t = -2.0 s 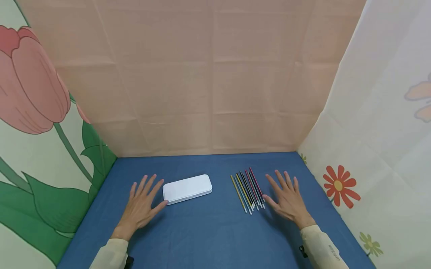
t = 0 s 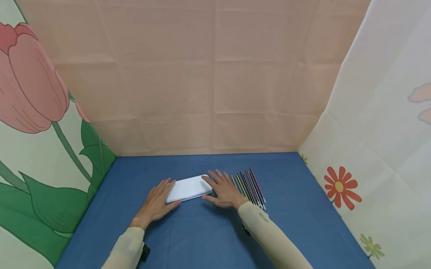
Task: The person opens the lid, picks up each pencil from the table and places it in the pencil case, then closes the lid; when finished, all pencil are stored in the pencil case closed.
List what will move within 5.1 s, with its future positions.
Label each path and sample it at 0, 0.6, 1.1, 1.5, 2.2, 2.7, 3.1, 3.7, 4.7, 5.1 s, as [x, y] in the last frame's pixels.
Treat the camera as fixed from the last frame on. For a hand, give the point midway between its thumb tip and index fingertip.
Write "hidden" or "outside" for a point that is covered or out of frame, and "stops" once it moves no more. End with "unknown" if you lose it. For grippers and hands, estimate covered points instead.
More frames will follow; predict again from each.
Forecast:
right hand: [200, 187] [194, 188] [194, 189] [194, 188] [194, 188] [193, 187] [194, 186] [194, 185] [198, 178] [199, 174]

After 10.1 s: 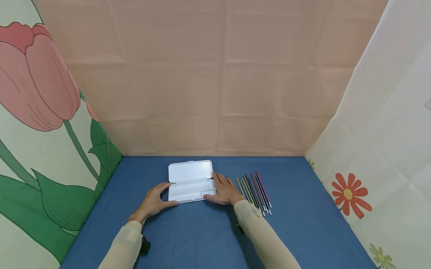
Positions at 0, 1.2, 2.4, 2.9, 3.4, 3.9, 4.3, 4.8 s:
right hand: [205, 184] [208, 185] [238, 197] [238, 201] [239, 202] [241, 205] stops

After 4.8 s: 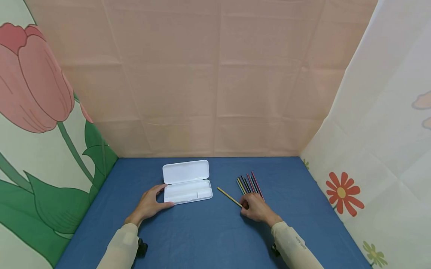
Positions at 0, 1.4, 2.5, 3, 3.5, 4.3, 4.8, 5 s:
yellow pencil: [233, 200] [219, 188] [196, 186] [190, 187] [186, 189] stops
right hand: [238, 207] [227, 193] [205, 186] [198, 187] [195, 187] stops

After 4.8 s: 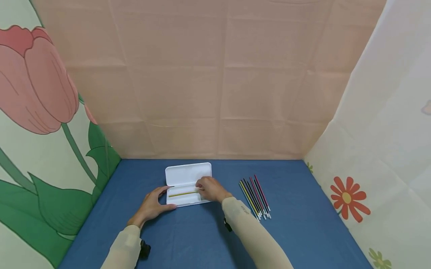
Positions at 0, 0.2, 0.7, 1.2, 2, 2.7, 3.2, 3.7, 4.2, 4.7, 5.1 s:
light blue pencil: [249, 200] [249, 200] [249, 200] [249, 200] [249, 200] [249, 200] [249, 200] [247, 202] [242, 205] stops
right hand: [194, 189] [194, 189] [195, 190] [207, 193] [232, 199] [243, 203] [245, 207] [245, 209] stops

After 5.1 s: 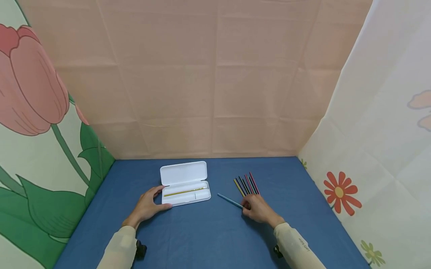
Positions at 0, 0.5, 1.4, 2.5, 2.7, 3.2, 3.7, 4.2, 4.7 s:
light blue pencil: [234, 203] [233, 198] [212, 189] [191, 189] [189, 190] [186, 190] stops
right hand: [240, 208] [239, 203] [218, 193] [197, 188] [195, 188] [191, 188] stops

